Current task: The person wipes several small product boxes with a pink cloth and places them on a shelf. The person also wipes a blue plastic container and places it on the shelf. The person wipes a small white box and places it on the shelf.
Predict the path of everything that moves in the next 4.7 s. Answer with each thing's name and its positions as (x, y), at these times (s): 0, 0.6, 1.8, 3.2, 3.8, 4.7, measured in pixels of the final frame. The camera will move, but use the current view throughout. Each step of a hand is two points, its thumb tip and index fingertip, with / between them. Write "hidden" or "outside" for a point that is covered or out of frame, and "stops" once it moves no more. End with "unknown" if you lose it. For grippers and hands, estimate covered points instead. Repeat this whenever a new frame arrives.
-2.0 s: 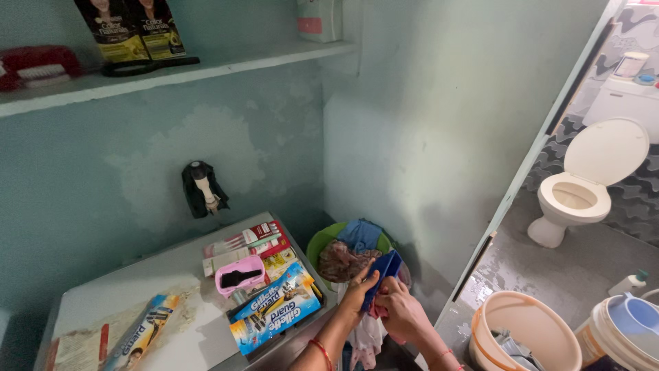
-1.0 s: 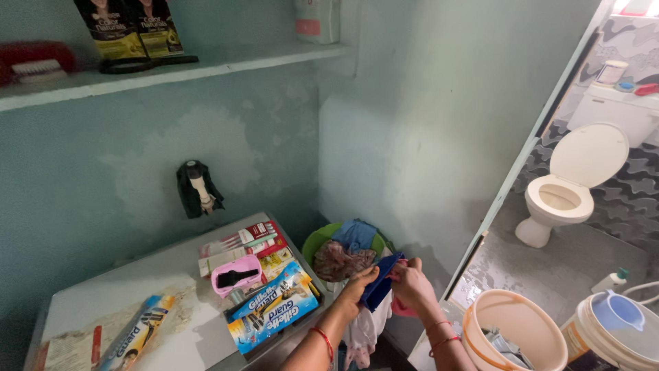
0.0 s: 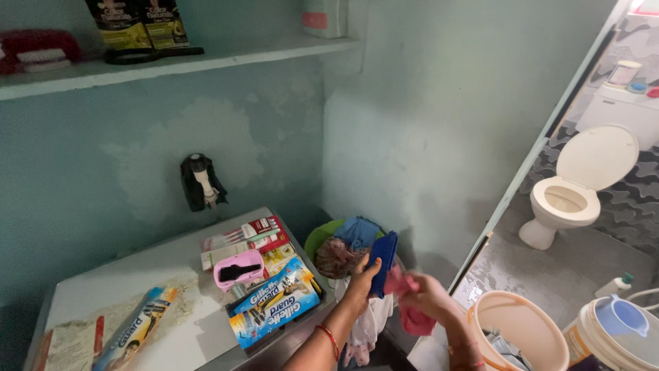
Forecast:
blue plastic container: (382, 262) (393, 279) (425, 296) outside outside outside
pink cloth: (410, 303) (401, 256) (438, 284) outside outside outside
left hand: (379, 260)/(381, 253) (406, 286)/(399, 257) (428, 295)/(428, 288) outside (570, 370)/outside outside
right hand: (403, 297)/(398, 281) (402, 257)/(402, 242) (431, 292)/(438, 284) outside outside outside

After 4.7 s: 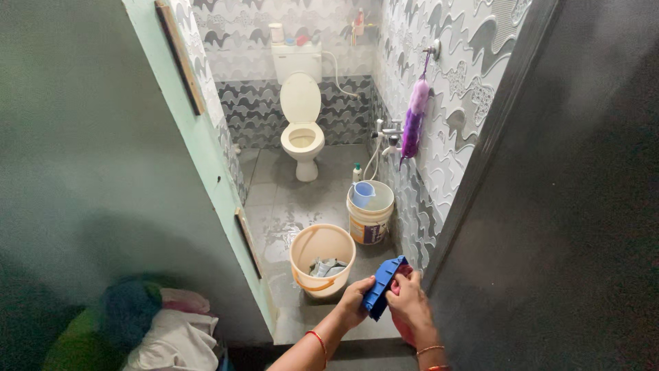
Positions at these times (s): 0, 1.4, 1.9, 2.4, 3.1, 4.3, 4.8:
blue plastic container: (383, 284) (376, 273) (377, 274) (407, 290) (414, 307) (399, 293) (389, 293)
pink cloth: (401, 294) (395, 295) (392, 325) (429, 262) (438, 286) (412, 264) (395, 260)
left hand: (373, 276)/(382, 279) (368, 266)/(379, 274) (368, 265)/(374, 270) (412, 304)/(412, 268) (420, 298)/(411, 277) (394, 269)/(401, 269) (381, 267)/(393, 266)
right hand: (390, 291)/(395, 276) (383, 284)/(386, 275) (385, 310)/(380, 297) (427, 273)/(425, 256) (435, 281)/(439, 275) (412, 280)/(424, 258) (400, 281)/(403, 265)

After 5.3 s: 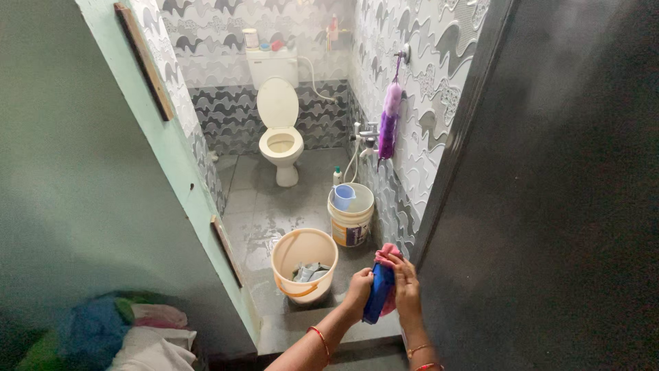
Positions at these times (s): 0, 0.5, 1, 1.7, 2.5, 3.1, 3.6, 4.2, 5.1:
blue plastic container: (378, 291) (376, 292) (365, 299) (356, 291) (362, 296) (364, 296) (375, 299) (393, 262) (388, 258)
pink cloth: (389, 266) (393, 290) (390, 305) (396, 299) (376, 357) (384, 332) (393, 298) (405, 290) (399, 297)
left hand: (374, 273)/(382, 275) (370, 280)/(377, 282) (362, 288)/(373, 289) (347, 270)/(364, 284) (357, 277)/(362, 285) (357, 271)/(369, 284) (375, 277)/(387, 284) (385, 251)/(397, 257) (366, 236)/(378, 240)
right hand: (397, 266)/(384, 260) (402, 273)/(401, 267) (393, 292)/(385, 289) (390, 286)/(394, 278) (353, 338)/(351, 320) (381, 314)/(382, 288) (383, 296)/(391, 281) (390, 289)/(401, 279) (394, 288)/(401, 262)

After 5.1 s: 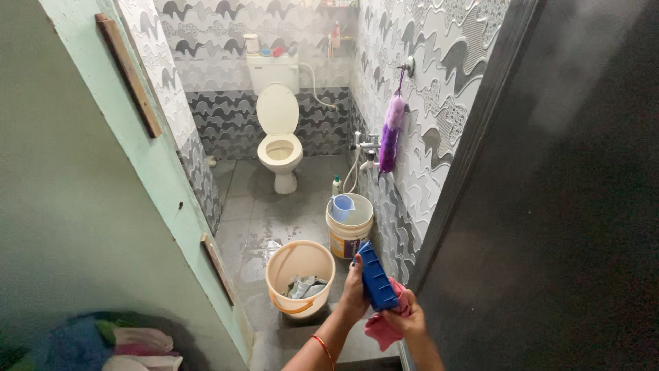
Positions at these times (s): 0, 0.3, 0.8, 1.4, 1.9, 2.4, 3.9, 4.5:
blue plastic container: (377, 278) (355, 279) (368, 303) (360, 288) (367, 295) (366, 298) (343, 279) (351, 301)
pink cloth: (387, 319) (414, 296) (367, 267) (413, 273) (400, 275) (395, 286) (365, 288) (358, 282)
left hand: (355, 255)/(367, 258) (336, 259)/(353, 256) (364, 271)/(367, 265) (357, 269)/(356, 282) (368, 271)/(371, 279) (364, 271)/(367, 282) (325, 264)/(335, 271) (347, 270)/(353, 271)
right hand: (383, 311)/(391, 282) (414, 291)/(422, 286) (375, 280)/(379, 266) (442, 263)/(428, 257) (405, 269)/(403, 257) (395, 271)/(397, 262) (354, 301)/(368, 277) (352, 296)/(359, 272)

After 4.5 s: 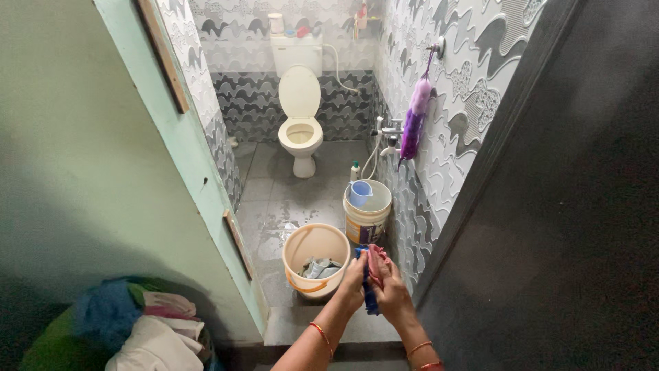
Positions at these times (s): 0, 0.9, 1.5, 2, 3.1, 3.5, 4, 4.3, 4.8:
blue plastic container: (368, 282) (377, 281) (374, 270) (370, 287) (292, 259) (170, 313) hidden hidden outside
pink cloth: (377, 264) (390, 258) (395, 278) (391, 273) (309, 282) (182, 346) outside hidden hidden
left hand: (365, 252)/(370, 253) (366, 247)/(383, 254) (352, 244)/(369, 256) (372, 255)/(385, 269) (290, 252)/(290, 243) (172, 313)/(159, 294) unknown
right hand: (370, 278)/(377, 255) (382, 274)/(388, 255) (378, 272)/(384, 262) (379, 277)/(383, 260) (305, 282)/(309, 263) (215, 297)/(199, 288) outside outside outside

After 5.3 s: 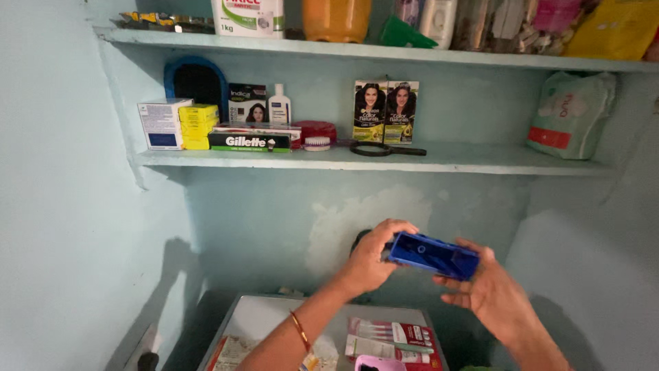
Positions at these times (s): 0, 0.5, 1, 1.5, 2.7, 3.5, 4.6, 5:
blue plastic container: (433, 256) (409, 137) (387, 145) (382, 147) (385, 141) (383, 137) (388, 133) (387, 131)
left hand: (413, 263)/(410, 229) (357, 157)/(348, 132) (361, 163)/(359, 133) (359, 163)/(348, 129) (363, 162)/(361, 157) (363, 162)/(362, 157) (366, 159)/(362, 145) (366, 158)/(365, 147)
right hand: (486, 252)/(461, 246) (428, 147)/(432, 128) (402, 152)/(397, 134) (398, 150)/(394, 137) (407, 143)/(406, 130) (414, 150)/(402, 126) (412, 138)/(410, 121) (416, 133)/(417, 123)

